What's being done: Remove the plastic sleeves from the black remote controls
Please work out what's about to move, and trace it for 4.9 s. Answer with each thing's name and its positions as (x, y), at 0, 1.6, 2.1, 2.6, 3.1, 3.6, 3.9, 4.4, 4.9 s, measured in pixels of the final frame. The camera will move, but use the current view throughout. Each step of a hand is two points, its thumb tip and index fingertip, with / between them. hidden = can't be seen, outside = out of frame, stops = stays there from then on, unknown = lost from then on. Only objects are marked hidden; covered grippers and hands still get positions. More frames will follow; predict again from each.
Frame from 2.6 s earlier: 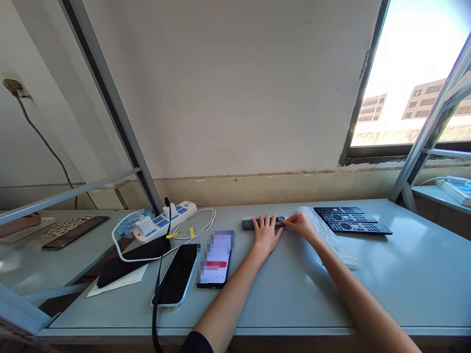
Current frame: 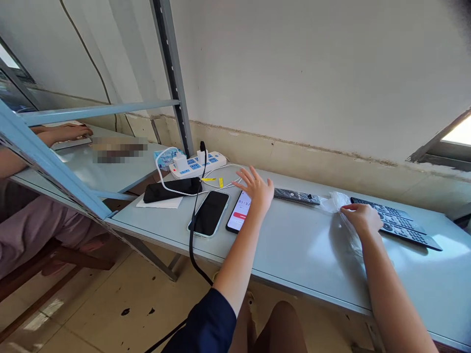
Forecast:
black remote control: (411, 236) (411, 236) (421, 232) (432, 227) (446, 222) (408, 194) (382, 188) (364, 192) (358, 194)
clear plastic sleeve: hidden (290, 178) (302, 206) (302, 205) (298, 202) (296, 198) (294, 196) (293, 197) (289, 194)
left hand: (266, 181)/(249, 168) (299, 193)/(309, 200) (304, 211)/(307, 213) (305, 211)/(306, 214) (303, 204)/(317, 201) (305, 202)/(313, 208) (302, 202)/(314, 204) (315, 213)/(309, 211) (310, 202)/(309, 206)
right hand: (342, 209)/(342, 210) (362, 206)/(362, 204) unknown

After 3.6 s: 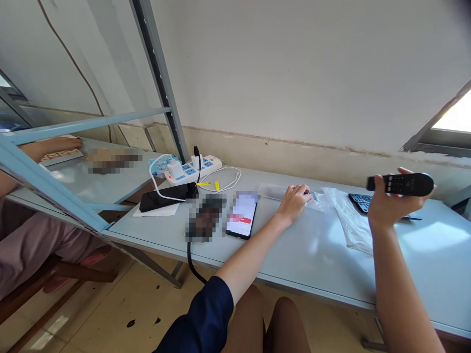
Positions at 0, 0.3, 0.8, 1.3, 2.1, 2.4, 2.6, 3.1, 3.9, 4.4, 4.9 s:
black remote control: (400, 184) (375, 180) (358, 185) (353, 188) (339, 183) (336, 179) (333, 173) (347, 170) (356, 187) (373, 183) (327, 174)
clear plastic sleeve: (292, 196) (290, 194) (290, 195) (285, 192) (286, 194) (283, 193) (283, 193) (281, 190) stops
left hand: (302, 199)/(310, 204) (299, 199)/(311, 201) (313, 209)/(306, 208) (307, 199)/(306, 203) (303, 203)/(310, 199) (300, 196)/(304, 201) (299, 194)/(303, 198) (292, 192)/(299, 194) (299, 189)/(304, 182) (300, 192)/(301, 195) (294, 191)/(300, 197)
right hand: (372, 177)/(392, 170) (352, 175)/(388, 177) (344, 175)/(362, 182) (349, 177)/(354, 182) (331, 181)/(329, 176) (333, 187)/(323, 183) (335, 189)/(320, 188) (348, 183)/(346, 186) (379, 182)/(381, 176) (386, 178)/(393, 179) (329, 193)/(319, 192)

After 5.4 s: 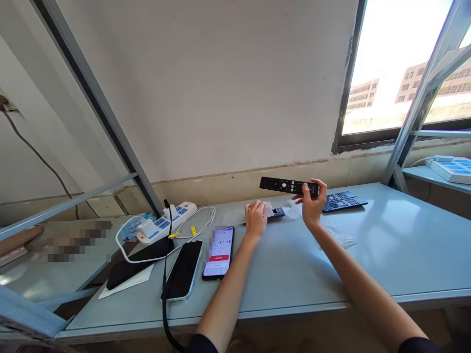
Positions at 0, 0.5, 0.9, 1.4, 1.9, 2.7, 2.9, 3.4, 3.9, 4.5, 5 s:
black remote control: (290, 186) (298, 198) (293, 201) (292, 203) (287, 208) (265, 213) (266, 210) (271, 203) (260, 212) (255, 217) (265, 214)
clear plastic sleeve: (249, 214) (248, 212) (249, 217) (249, 218) (249, 220) (248, 216) (247, 214) (252, 213) (253, 214) (258, 217) (267, 213)
left hand: (263, 207)/(267, 209) (262, 210)/(267, 206) (276, 215)/(273, 211) (278, 217)/(272, 214) (278, 219)/(273, 218) (265, 214)/(267, 207) (267, 213)/(264, 202) (266, 210)/(263, 202) (270, 212)/(266, 203) (277, 219)/(274, 211) (271, 218)/(268, 211)
right hand: (304, 185)/(308, 183) (316, 187)/(311, 183) (308, 188)/(304, 185) (304, 191)/(303, 189) (295, 197)/(297, 200) (267, 210)/(260, 210) (270, 205)/(267, 206) (287, 190)/(279, 198) (274, 201)/(271, 199) (271, 216)/(267, 207) (281, 199)/(276, 192)

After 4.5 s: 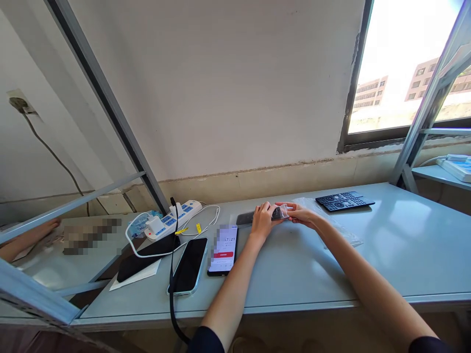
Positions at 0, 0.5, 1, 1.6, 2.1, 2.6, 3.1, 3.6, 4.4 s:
black remote control: (260, 216) (269, 213) (266, 219) (263, 220) (264, 221) (269, 225) stops
clear plastic sleeve: (262, 216) (271, 212) (267, 219) (265, 220) (266, 220) (271, 224) stops
right hand: (275, 214)/(271, 206) (285, 198)/(281, 191) (280, 206)/(282, 209) (277, 206)/(279, 210) (277, 207)/(280, 212) (290, 216)/(296, 221) (292, 216)/(293, 218) (295, 214)/(296, 216) (313, 204)/(313, 202)

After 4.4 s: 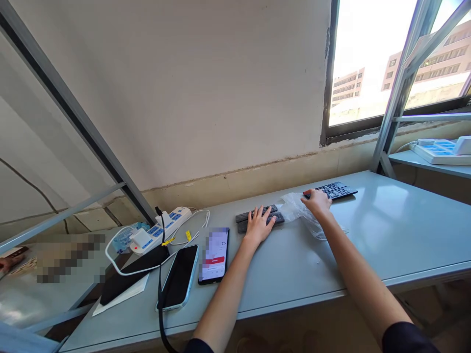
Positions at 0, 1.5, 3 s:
clear plastic sleeve: hidden (284, 215) (268, 216)
left hand: (273, 217)/(270, 207) (272, 215)/(262, 195) (268, 219)/(273, 219)
right hand: (300, 198)/(301, 196) (275, 203)/(270, 199) (213, 265)/(203, 267)

